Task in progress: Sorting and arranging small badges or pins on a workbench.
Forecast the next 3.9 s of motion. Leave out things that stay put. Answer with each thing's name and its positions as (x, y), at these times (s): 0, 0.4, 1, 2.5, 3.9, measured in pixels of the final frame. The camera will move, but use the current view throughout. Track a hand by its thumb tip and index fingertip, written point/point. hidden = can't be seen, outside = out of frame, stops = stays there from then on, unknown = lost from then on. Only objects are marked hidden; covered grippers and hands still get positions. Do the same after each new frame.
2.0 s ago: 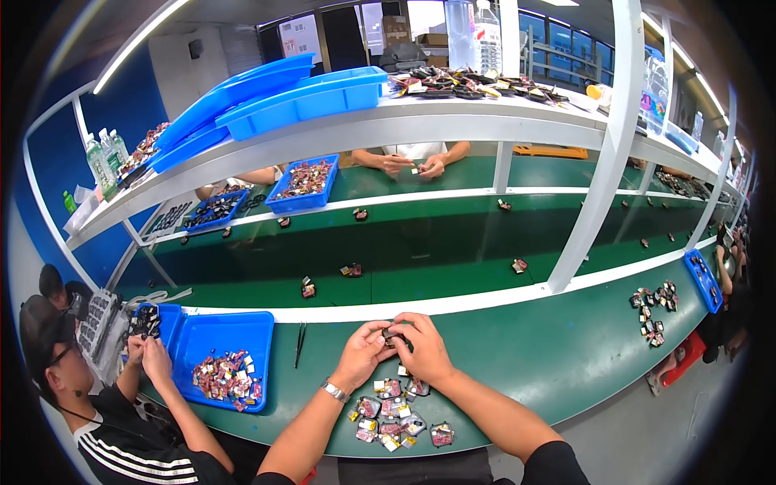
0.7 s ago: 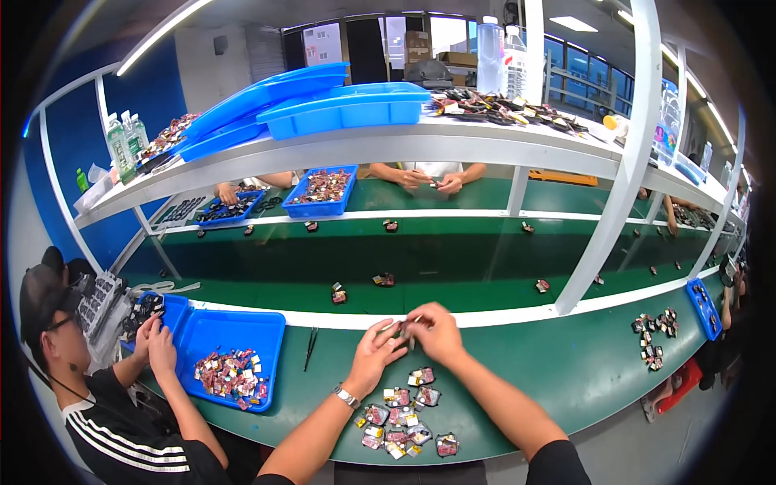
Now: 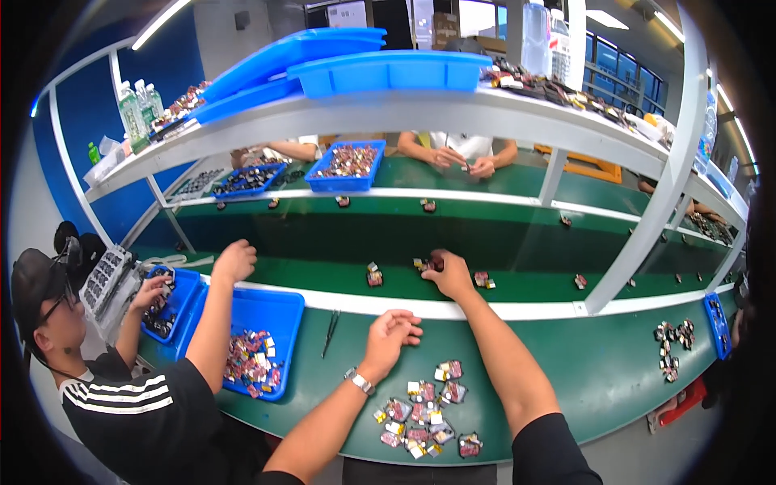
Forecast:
small black casing with red circuit board: (430, 263) (440, 362) (448, 353) (465, 353) (452, 356)
left hand: (406, 324)/(410, 316) (422, 331)/(435, 332) (425, 341)/(430, 327) (420, 339)/(426, 327) (423, 334)/(427, 324)
right hand: (425, 279)/(432, 256) (445, 353)/(432, 318) (439, 353)/(439, 345) (433, 348)/(429, 339) (434, 341)/(435, 332)

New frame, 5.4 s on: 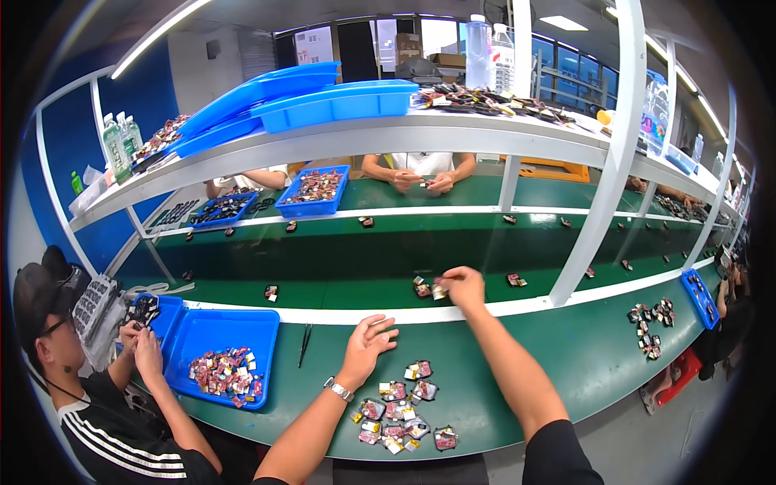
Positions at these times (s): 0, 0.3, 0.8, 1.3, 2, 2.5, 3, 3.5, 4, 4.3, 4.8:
small black casing with red circuit board: (440, 287) (460, 284) (513, 276) stops
small black casing with red circuit board: (421, 287) (408, 285) (393, 339) (401, 333) (402, 335) (406, 339) (405, 339) (403, 336) stops
left hand: (386, 335)/(383, 317) (384, 338)/(387, 326) (382, 332)/(397, 334) (388, 339)/(397, 329) (395, 347)/(400, 332) (391, 344)/(398, 333) (390, 343)/(397, 334) (389, 340)/(392, 330) stops
right hand: (439, 284)/(442, 280) (429, 283)/(441, 275) (413, 350)/(406, 316) (405, 349)/(401, 337) (405, 348)/(404, 344) (401, 351)/(400, 345) (400, 352)/(397, 343) (400, 350)/(395, 339) (399, 345)/(400, 338) (399, 344)/(400, 337) (403, 334)/(405, 327)

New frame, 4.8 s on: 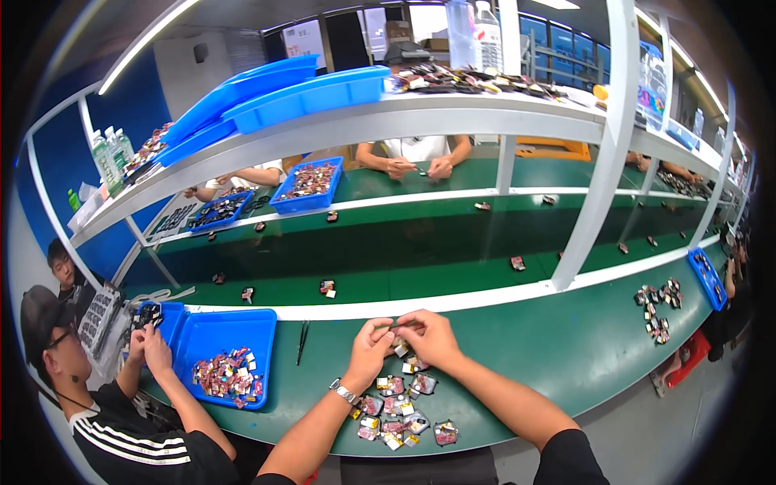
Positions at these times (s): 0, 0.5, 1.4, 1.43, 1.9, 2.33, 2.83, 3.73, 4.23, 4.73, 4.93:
small black casing with red circuit board: (396, 330) (458, 273) stops
small black casing with red circuit board: (327, 289) (327, 289) (390, 343) (390, 342) (399, 339) stops
left hand: (389, 331)/(389, 323) (360, 316)/(357, 313) (390, 333)/(404, 327) (389, 334)/(402, 326) (394, 344)/(398, 325) (396, 347)/(403, 326) (393, 340)/(400, 329) (389, 339)/(394, 327) stops
right hand: (403, 325)/(404, 318) (384, 271)/(396, 263) (407, 351)/(405, 339) (407, 350)/(406, 339) (408, 345)/(406, 338) (407, 345)/(405, 339) (403, 350)/(403, 344) (400, 347)/(395, 337) (404, 345)/(399, 336) stops

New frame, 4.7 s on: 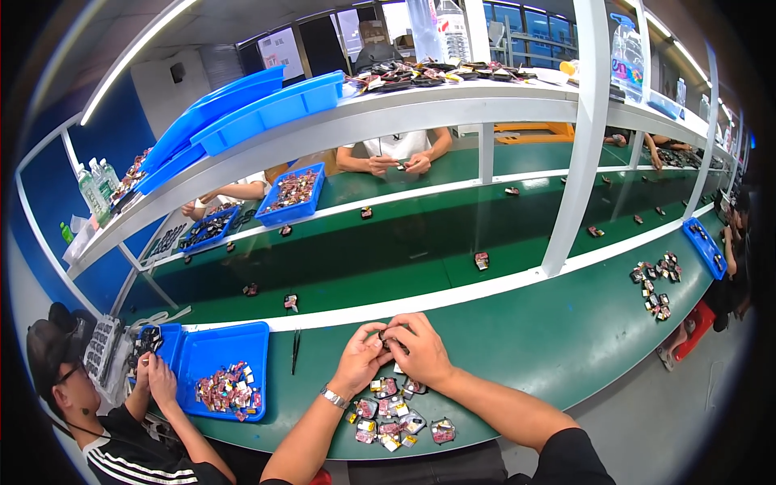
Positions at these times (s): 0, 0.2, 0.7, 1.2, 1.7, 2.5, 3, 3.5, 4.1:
small black casing with red circuit board: (387, 339) (384, 337) (384, 339) (382, 337) (386, 337) (390, 336) (387, 339) (389, 324) (446, 274)
small black casing with red circuit board: (291, 302) (291, 302) (291, 302) (291, 302) (291, 302) (291, 302) (291, 302) (291, 302) (312, 304)
left hand: (379, 340)/(384, 326) (380, 340)/(384, 326) (381, 340)/(385, 328) (380, 338)/(384, 327) (382, 338)/(385, 327) (385, 340)/(386, 332) (384, 341)/(389, 329) (374, 333)/(373, 318) (344, 322)/(341, 320)
right hand: (393, 343)/(390, 336) (392, 343)/(390, 337) (393, 345)/(388, 338) (394, 344)/(390, 335) (393, 343)/(391, 335) (394, 340)/(395, 330) (393, 342)/(394, 331) (399, 312)/(401, 304) (345, 298)/(364, 281)

